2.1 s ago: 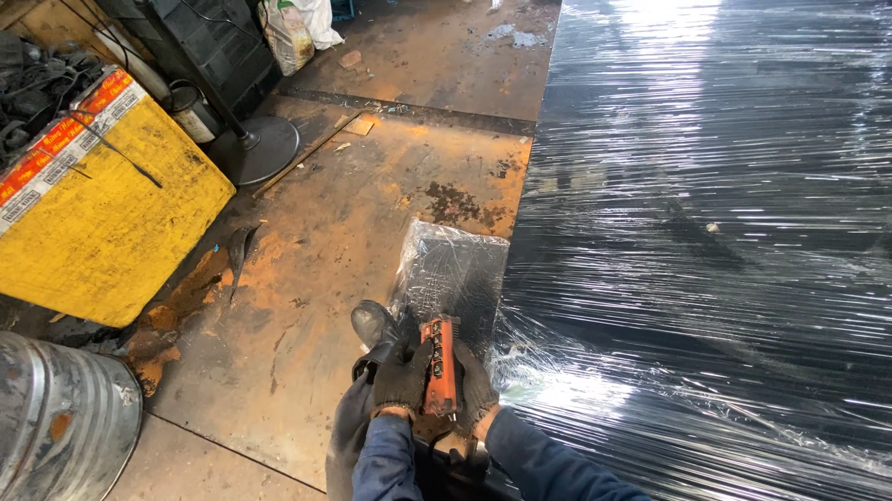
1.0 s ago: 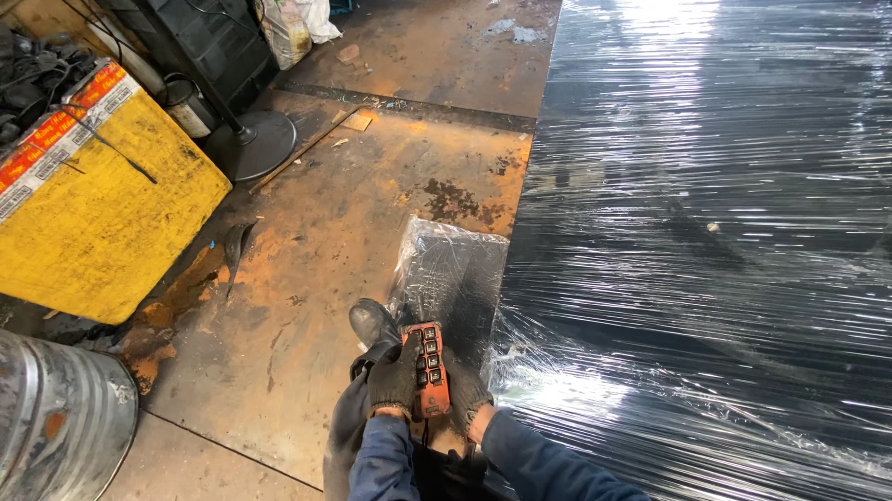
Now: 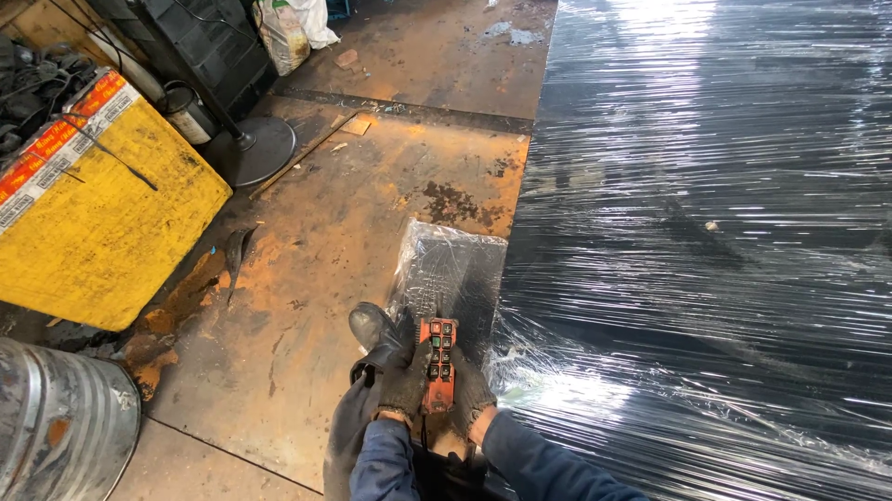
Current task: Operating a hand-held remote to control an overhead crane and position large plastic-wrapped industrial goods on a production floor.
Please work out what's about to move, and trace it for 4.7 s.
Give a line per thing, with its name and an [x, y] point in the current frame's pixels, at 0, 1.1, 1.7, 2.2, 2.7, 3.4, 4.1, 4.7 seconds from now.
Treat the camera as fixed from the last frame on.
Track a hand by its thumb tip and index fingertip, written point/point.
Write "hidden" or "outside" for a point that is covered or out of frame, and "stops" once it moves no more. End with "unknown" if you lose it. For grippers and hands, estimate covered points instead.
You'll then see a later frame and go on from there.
left hand: [426, 346]/[431, 347] [417, 342]/[410, 343] stops

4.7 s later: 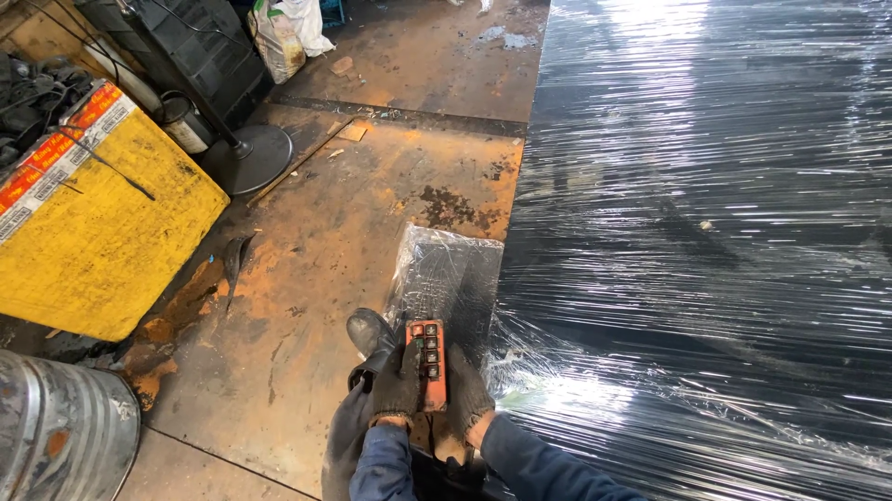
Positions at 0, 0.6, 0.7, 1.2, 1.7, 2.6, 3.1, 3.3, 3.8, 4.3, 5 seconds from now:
orange crane remote control: [429, 365] [429, 367] [429, 367] [425, 366] [424, 368] [431, 367] [436, 370] [436, 370] [424, 368] [412, 359] [423, 362]
left hand: [414, 349]/[406, 347] [414, 348]/[408, 348] [414, 347]/[405, 348] [415, 349]/[407, 346] [416, 348]/[408, 350] [411, 349]/[403, 349] [408, 348]/[403, 350] [414, 350]/[410, 349] [407, 349]/[404, 350] [437, 365]/[402, 346] [442, 363]/[427, 353]

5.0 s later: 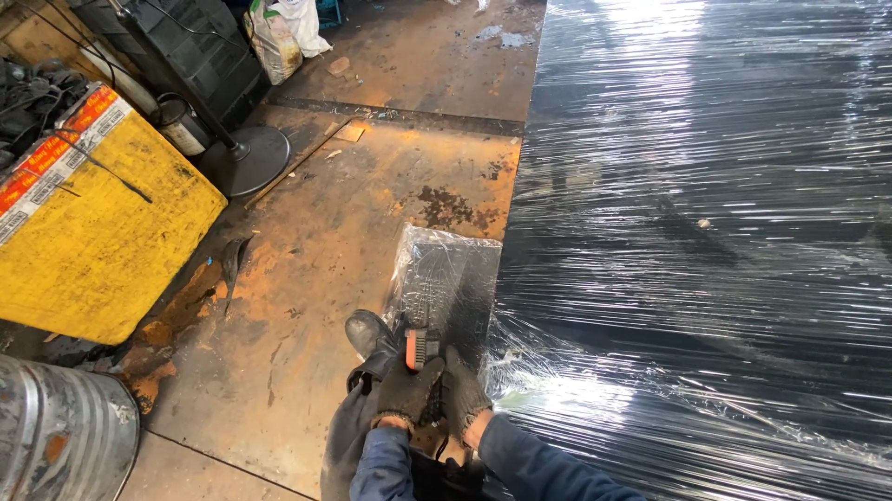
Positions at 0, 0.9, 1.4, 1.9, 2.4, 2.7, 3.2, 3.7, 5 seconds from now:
orange crane remote control: [421, 362] [420, 366] [423, 370] [421, 373] [411, 366] [409, 364] [423, 375] [413, 373] [416, 410]
left hand: [439, 362]/[425, 353] [434, 365]/[396, 336] [426, 360]/[408, 345] [419, 357]/[407, 345] [434, 362]/[393, 344] [432, 363]/[400, 346] [429, 363]/[407, 350] [423, 358]/[413, 360] [401, 391]/[398, 384]
right hand: [452, 347]/[423, 358] [443, 354]/[427, 362] [441, 354]/[426, 355] [442, 354]/[421, 359] [446, 351]/[418, 364] [445, 352]/[422, 367] [446, 351]/[422, 356] [444, 353]/[424, 365] [436, 391]/[411, 393]

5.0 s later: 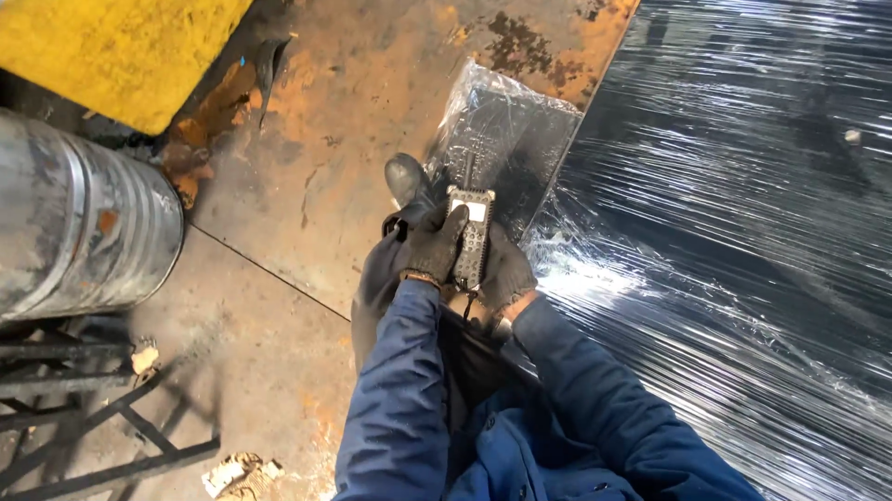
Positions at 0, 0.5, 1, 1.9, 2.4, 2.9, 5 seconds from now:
orange crane remote control: [470, 237] [454, 259] [450, 262] [386, 246] hidden hidden hidden
left hand: [460, 214]/[458, 207] [450, 240]/[447, 221] [413, 243]/[444, 229] [385, 215]/[401, 213] unknown
right hand: [497, 225]/[471, 219] [468, 268]/[471, 242] [496, 236]/[497, 218] [518, 246]/[535, 231] [465, 322]/[482, 320] unknown

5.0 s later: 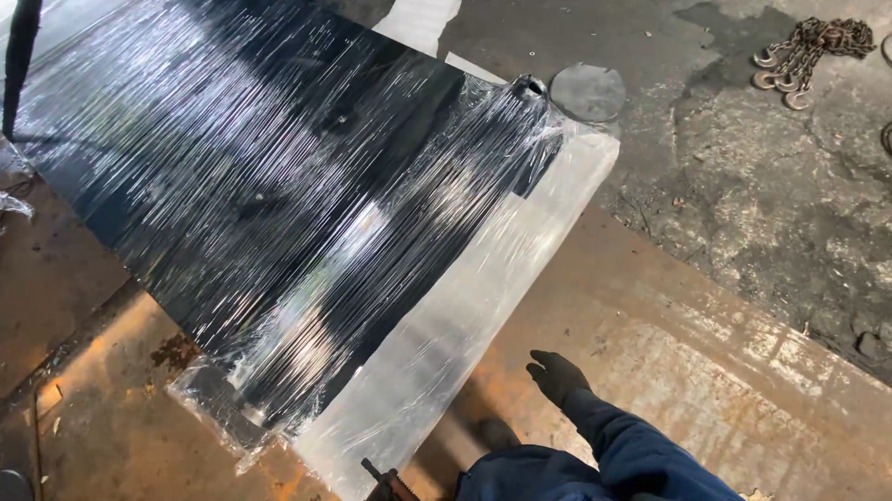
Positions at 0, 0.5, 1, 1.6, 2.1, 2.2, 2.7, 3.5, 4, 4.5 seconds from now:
large plastic-wrapped black panel: [286, 174] [286, 174] [286, 174] [286, 174] [286, 174] [286, 174] [286, 174] [454, 212] [463, 220] [448, 217]
right hand: [530, 368]/[534, 353] [498, 399]/[500, 382] [507, 411]/[507, 394] [527, 441]/[524, 425] [536, 441]/[532, 421] [538, 437]/[536, 417] [531, 386]/[535, 360] [504, 324]/[512, 301] [515, 320]/[524, 301] [515, 308]/[524, 293]

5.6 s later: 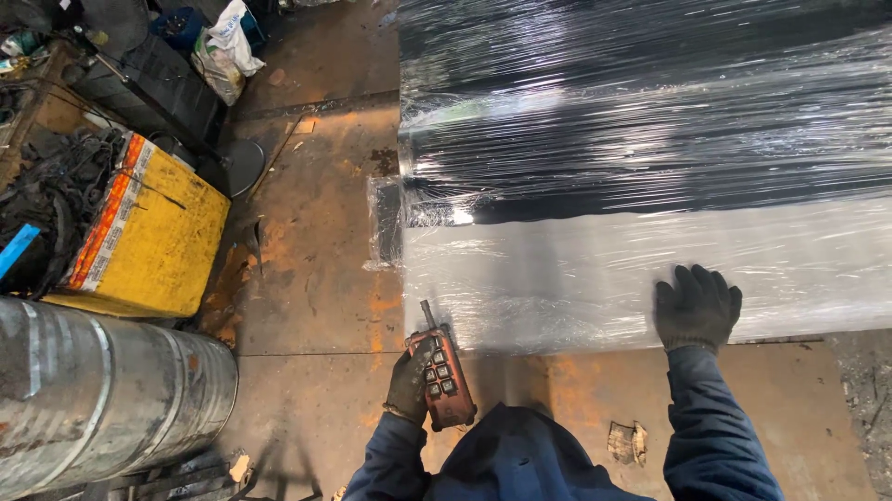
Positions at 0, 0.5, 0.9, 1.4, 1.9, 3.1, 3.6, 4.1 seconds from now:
orange crane remote control: [442, 376] [446, 373] [445, 372] [444, 367] [433, 328] [429, 323] [422, 317] [418, 315]
large plastic-wrapped black panel: [644, 146] [656, 159] [649, 159] [643, 158] [631, 151] [563, 195] [563, 191] [585, 173]
left hand: [425, 345]/[435, 341] [432, 339]/[441, 335] [436, 338]/[442, 334] [429, 331]/[438, 326] [412, 300]/[421, 295] [412, 306]/[419, 296] [410, 308]/[412, 296] [412, 311]/[404, 290]
right hand: [663, 281]/[680, 276] [663, 285]/[682, 277] [667, 280]/[684, 273] [662, 278]/[679, 271] [662, 272]/[674, 267] [656, 275]/[659, 264] [654, 273]/[657, 263] [643, 264]/[648, 257]

